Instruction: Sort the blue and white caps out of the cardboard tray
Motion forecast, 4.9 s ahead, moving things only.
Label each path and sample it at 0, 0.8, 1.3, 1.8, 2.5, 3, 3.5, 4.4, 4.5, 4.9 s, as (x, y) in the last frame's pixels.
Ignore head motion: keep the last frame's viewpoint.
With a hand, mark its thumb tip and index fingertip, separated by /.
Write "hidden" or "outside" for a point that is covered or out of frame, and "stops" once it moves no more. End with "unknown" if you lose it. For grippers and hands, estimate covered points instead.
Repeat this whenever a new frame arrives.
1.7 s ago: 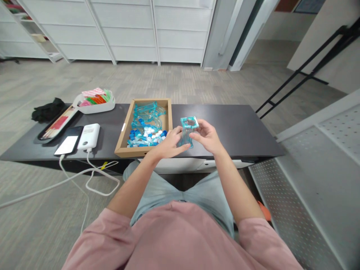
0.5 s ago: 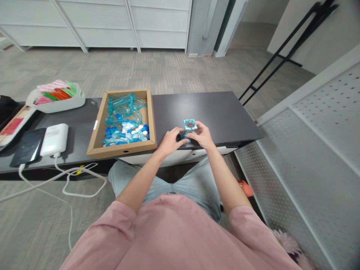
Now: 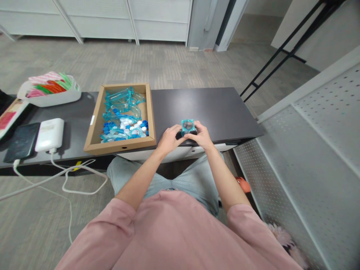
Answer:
clear blue straight split tube: (188, 127) (192, 128) (196, 120) (205, 120) (200, 116) (198, 118) (202, 118) (200, 118) (201, 118) (226, 118)
left hand: (189, 136)/(186, 133) (185, 136)/(187, 129) (185, 135)/(179, 119) (186, 135)/(183, 129) (188, 135)/(184, 134) stops
right hand: (182, 136)/(185, 127) (182, 135)/(189, 126) (197, 116)/(197, 119) (210, 113)/(202, 118) (195, 117)/(199, 114) (198, 114)/(199, 114) (208, 112)/(205, 114) (202, 120)/(198, 115) (203, 120)/(199, 113) (226, 120)/(221, 116)

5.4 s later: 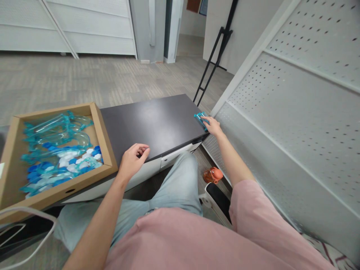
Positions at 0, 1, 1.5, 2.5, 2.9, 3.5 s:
clear blue straight track piece: hidden hidden hidden (50, 131) (56, 144) (35, 171)
left hand: (148, 148)/(149, 149) outside outside/(4, 169) (5, 174)/(10, 173) (10, 174)/(11, 173) (11, 175)/(11, 173)
right hand: (204, 122)/(200, 118) (137, 125)/(135, 125) (65, 125)/(55, 113) (69, 130)/(65, 129) (77, 142)/(72, 142) (66, 167)/(64, 171)

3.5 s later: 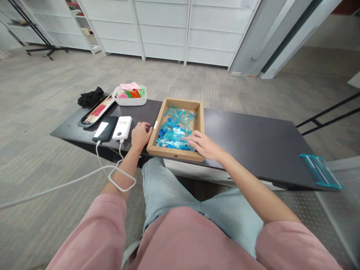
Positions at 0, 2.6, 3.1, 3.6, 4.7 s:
clear blue straight track piece: (177, 137) (299, 164) (300, 166) (305, 168) (305, 168)
right hand: (187, 142)/(178, 143) (298, 174)/(296, 166) (299, 174)/(297, 167) (287, 163)/(283, 156) (193, 125)/(190, 126)

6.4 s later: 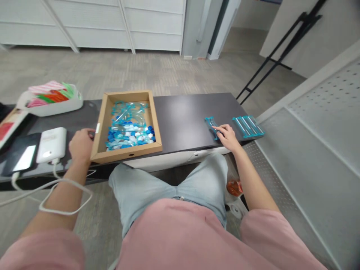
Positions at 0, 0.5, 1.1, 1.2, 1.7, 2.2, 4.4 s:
clear blue straight track piece: hidden hidden hidden (123, 120) (125, 106) (121, 99) (234, 127)
right hand: (216, 133)/(210, 130) (206, 123)/(201, 118) (126, 125)/(122, 120) (127, 125)/(123, 119) (121, 115)/(131, 107) (126, 115)/(140, 109) (233, 135)/(233, 129)

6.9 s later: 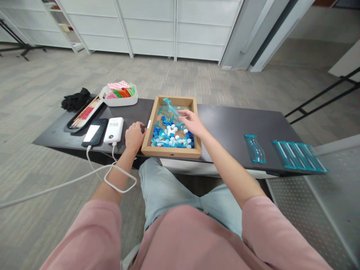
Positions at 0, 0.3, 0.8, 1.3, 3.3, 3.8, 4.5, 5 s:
clear blue wavy track piece: (255, 149) (255, 149) (255, 149) (255, 149) (255, 149) (260, 151) (262, 151) (262, 154)
clear blue wavy track piece: (173, 109) (188, 104) (269, 141) (258, 147) (264, 151) (267, 149) (271, 149) (272, 156)
right hand: (177, 117)/(175, 113) (195, 117)/(193, 110) (271, 151)/(267, 147) (259, 151)/(257, 151) (292, 164)/(287, 159) (266, 158)/(264, 150) (266, 156)/(265, 146) (185, 143)/(182, 138)

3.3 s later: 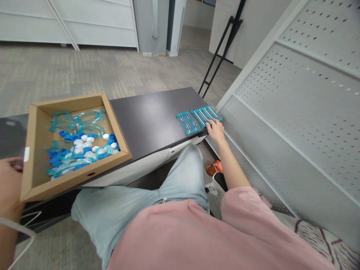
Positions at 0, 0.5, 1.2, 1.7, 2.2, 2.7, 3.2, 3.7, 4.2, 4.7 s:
small clear blue square connector: hidden hidden hidden hidden (102, 140) (170, 116) (172, 119) (169, 120) stops
right hand: (207, 123)/(205, 121) (191, 127)/(189, 121) (188, 126)/(186, 118) (108, 151)/(103, 146) (105, 149)/(92, 136) (167, 123)/(166, 113) (173, 124)/(167, 117) (162, 122)/(157, 111) (78, 136)/(73, 133) (71, 116)/(68, 116)

